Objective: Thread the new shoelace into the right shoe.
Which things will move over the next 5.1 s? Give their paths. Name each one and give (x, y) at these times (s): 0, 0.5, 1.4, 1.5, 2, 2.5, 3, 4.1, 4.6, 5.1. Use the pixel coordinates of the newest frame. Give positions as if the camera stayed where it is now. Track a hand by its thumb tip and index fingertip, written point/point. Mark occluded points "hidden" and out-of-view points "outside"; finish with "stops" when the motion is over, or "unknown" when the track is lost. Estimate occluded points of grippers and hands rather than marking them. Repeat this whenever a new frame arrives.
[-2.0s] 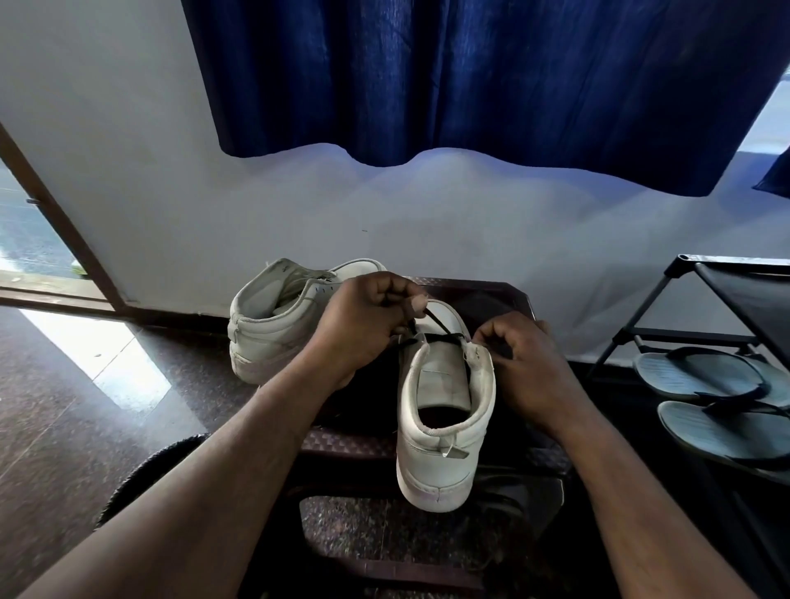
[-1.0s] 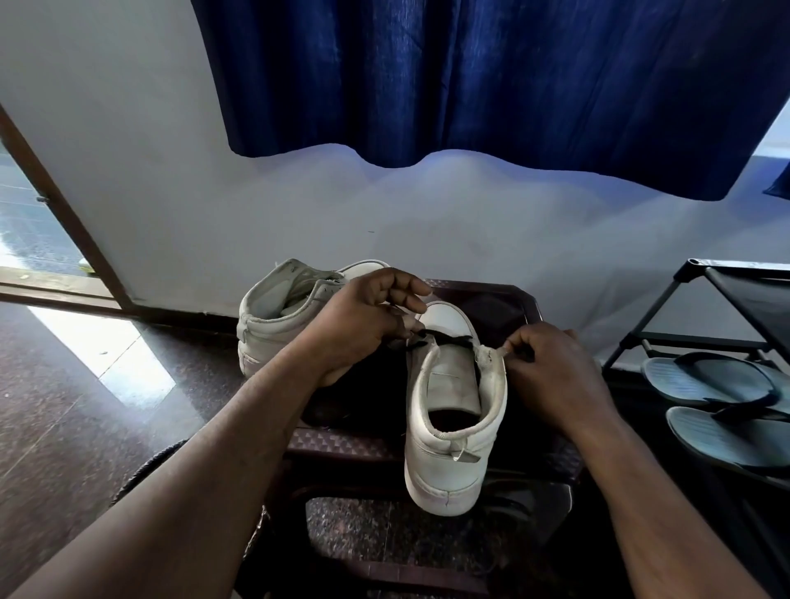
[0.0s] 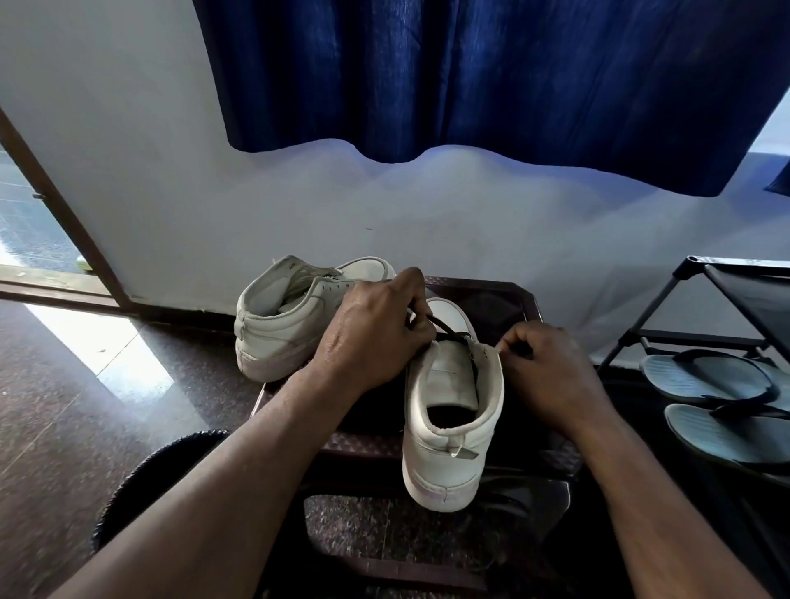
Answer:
black shoelace: (449, 333) (450, 335) (458, 336) (458, 335) (465, 337) (464, 337) (466, 338) (465, 340) (453, 337) (448, 338)
left hand: (422, 322)/(421, 312) (421, 328)/(427, 324) (445, 332)/(440, 327) (449, 332)/(445, 328) (457, 336)/(454, 333) (461, 338)/(455, 331) (455, 341)/(454, 334) (455, 343)/(454, 326) (437, 327)/(419, 336) (420, 331)/(409, 340)
right hand: (498, 347)/(490, 346) (498, 342)/(498, 346) (495, 335)/(496, 335) (488, 336)/(487, 331) (490, 334)/(493, 338) (476, 346)/(478, 344) (483, 347)/(484, 343) (485, 346)/(496, 332) (476, 342)/(479, 351) (478, 345)/(479, 356)

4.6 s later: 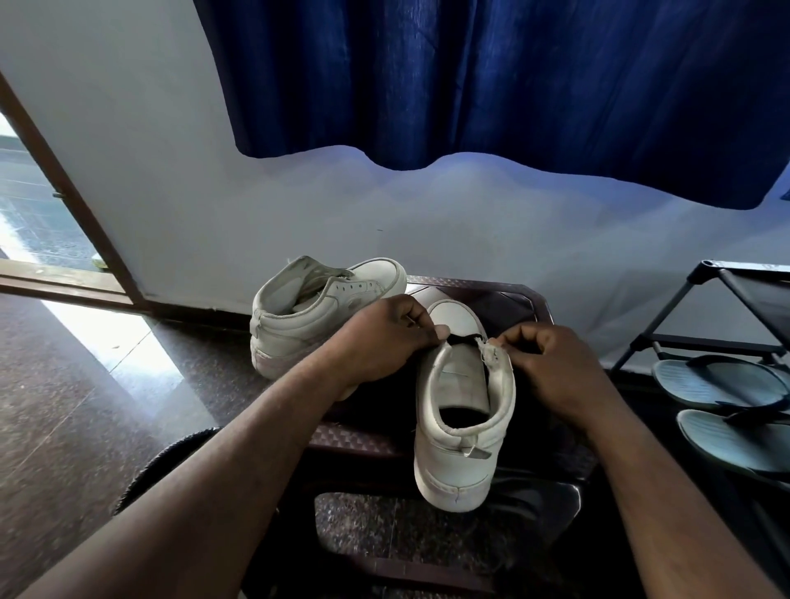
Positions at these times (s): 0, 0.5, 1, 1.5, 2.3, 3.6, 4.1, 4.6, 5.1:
black shoelace: (464, 338) (460, 339) (461, 338) (518, 298) (514, 282) (512, 293) (503, 290) (458, 332) (433, 322)
white sneaker: (463, 409) (462, 409) (462, 407) (462, 409) (462, 409) (462, 409) (462, 409) (463, 407) (443, 405)
left hand: (449, 328)/(430, 337) (432, 332)/(420, 340) (432, 340)/(424, 335) (504, 311)/(511, 313) (496, 273)/(496, 303) (490, 297)/(500, 288) (466, 299)/(459, 300) (444, 346)/(438, 346) (409, 345)/(397, 366)
right hand: (488, 344)/(491, 353) (490, 346)/(490, 358) (557, 297)/(552, 301) (545, 274)/(528, 296) (540, 289)/(537, 281) (538, 294)/(547, 286) (559, 284)/(557, 277) (483, 306)/(487, 266) (461, 307)/(455, 298)

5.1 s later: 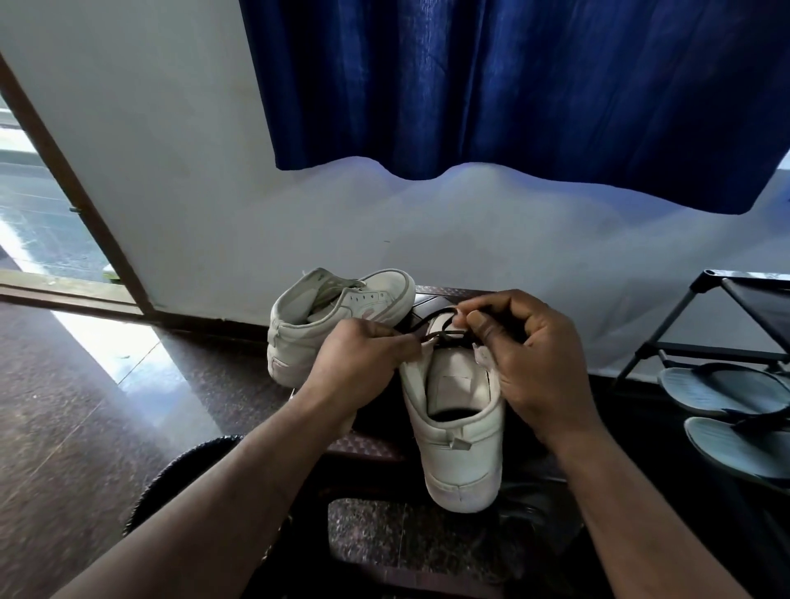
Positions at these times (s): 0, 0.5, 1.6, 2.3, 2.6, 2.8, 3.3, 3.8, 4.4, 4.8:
black shoelace: (444, 331) (444, 332) (449, 330) (454, 342) (448, 341) (451, 337) (470, 334) (486, 346) (473, 350) (489, 347)
left hand: (421, 353)/(411, 373) (444, 341)/(433, 358) (445, 339)/(439, 361) (422, 339)/(414, 363) (384, 357)/(369, 355) (414, 345)/(426, 347) (399, 357)/(404, 362) (406, 359)/(412, 354) (408, 357)/(421, 360) (411, 360)/(422, 361)
right hand: (472, 316)/(466, 308) (447, 356)/(448, 358) (452, 357)/(456, 348) (464, 337)/(471, 322) (455, 354)/(461, 341) (454, 353)/(462, 338) (543, 287)/(563, 282) (599, 270)/(590, 265) (583, 271)/(584, 259) (612, 270)/(610, 257)

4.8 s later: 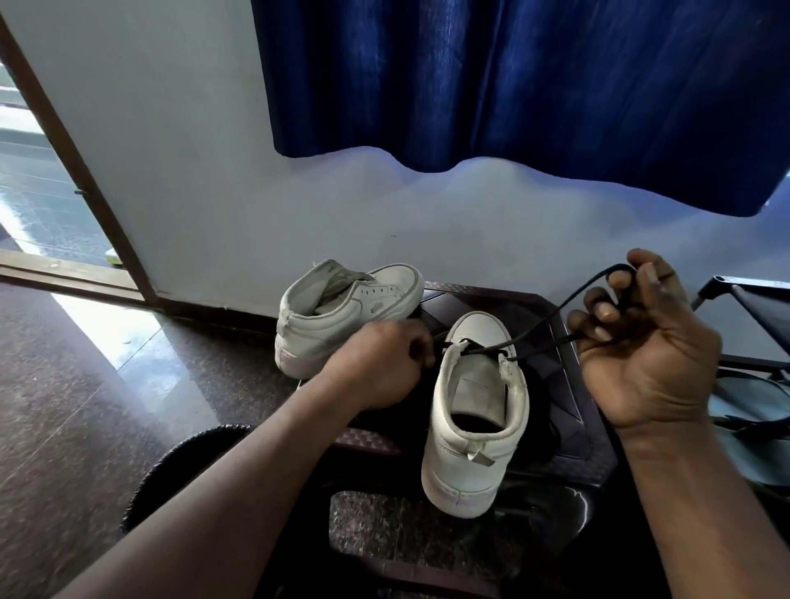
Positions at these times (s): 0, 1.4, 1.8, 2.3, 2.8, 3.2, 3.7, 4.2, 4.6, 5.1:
black shoelace: (501, 346) (484, 342) (486, 345) (486, 346) (481, 344) (480, 343) (484, 346) (481, 345) (480, 345) (474, 347)
left hand: (420, 355)/(431, 357) (410, 362)/(421, 358) (427, 351)/(443, 357) (449, 349)/(453, 358) (423, 355)/(414, 362) (432, 354)/(441, 358) (453, 347)/(445, 357) (442, 366)/(443, 364) (445, 349)/(443, 357) (456, 348)/(447, 354)
right hand: (630, 272)/(630, 259) (547, 299)/(547, 286) (534, 303)/(533, 290) (520, 313)/(516, 297) (501, 330)/(499, 313) (510, 345)/(501, 316) (507, 348)/(507, 312) (502, 339)/(509, 319) (505, 335)/(512, 318) (491, 341)/(484, 336)

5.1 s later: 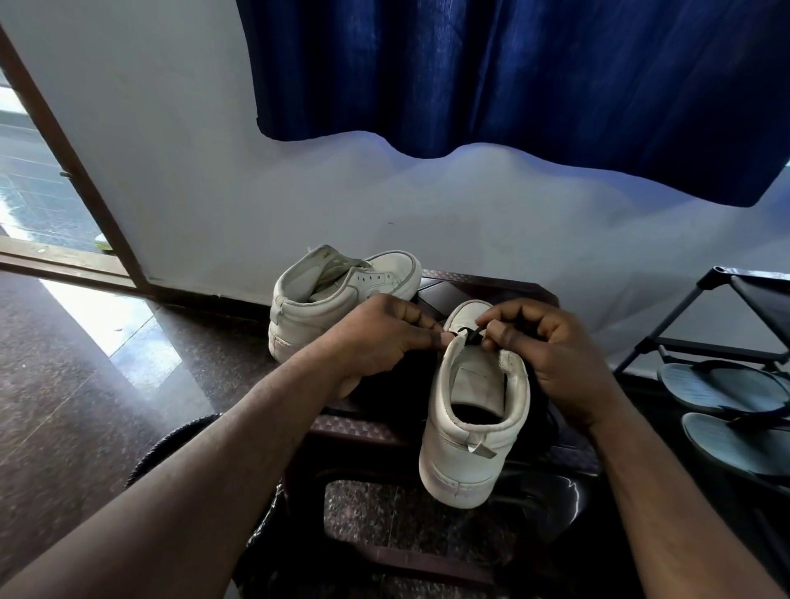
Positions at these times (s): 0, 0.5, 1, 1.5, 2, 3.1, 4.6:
black shoelace: (473, 336) (463, 332) (463, 331) (452, 334) (486, 344) (475, 339) (465, 332)
left hand: (455, 336)/(445, 343) (426, 342)/(445, 341) (428, 331)/(447, 327) (435, 354)/(437, 345) (453, 339)/(442, 349) (421, 345)/(418, 355) (426, 326)/(442, 325)
right hand: (491, 330)/(483, 325) (460, 338)/(472, 333) (460, 345)/(463, 349) (456, 347)/(474, 346) (450, 344)/(467, 339) (500, 344)/(502, 338) (468, 348)/(486, 343)

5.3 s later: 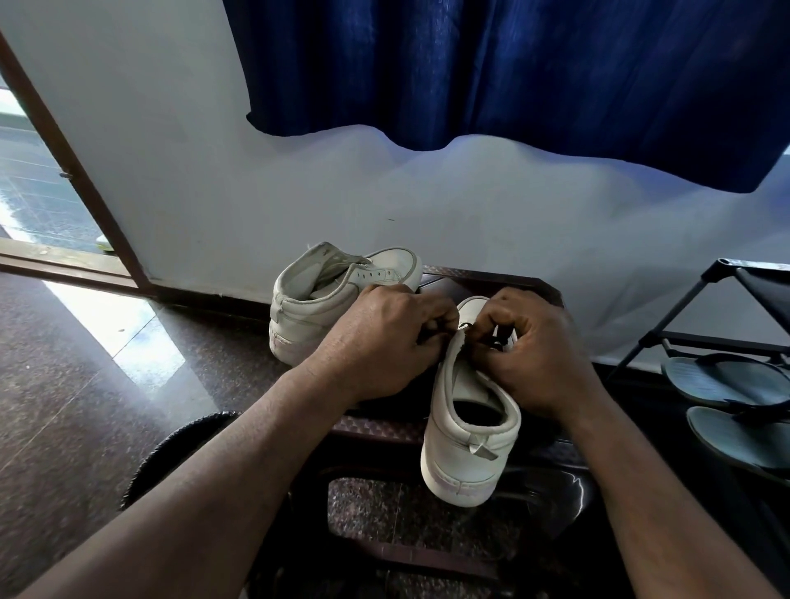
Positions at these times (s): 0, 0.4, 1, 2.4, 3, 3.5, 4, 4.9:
black shoelace: (467, 326) (466, 327) (478, 336) (462, 328) (463, 328) (473, 335) (475, 335) (479, 337)
left hand: (445, 333)/(452, 327) (443, 331)/(447, 341) (428, 331)/(426, 332) (444, 349)/(444, 340) (447, 346)/(442, 352) (443, 339)/(430, 353) (459, 338)/(436, 349) (448, 350)/(441, 349)
right hand: (469, 348)/(477, 347) (467, 342)/(475, 340) (495, 344)/(500, 332) (468, 344)/(480, 344) (470, 341)/(478, 341) (493, 336)/(489, 337) (494, 348)/(493, 341) (512, 344)/(492, 342)

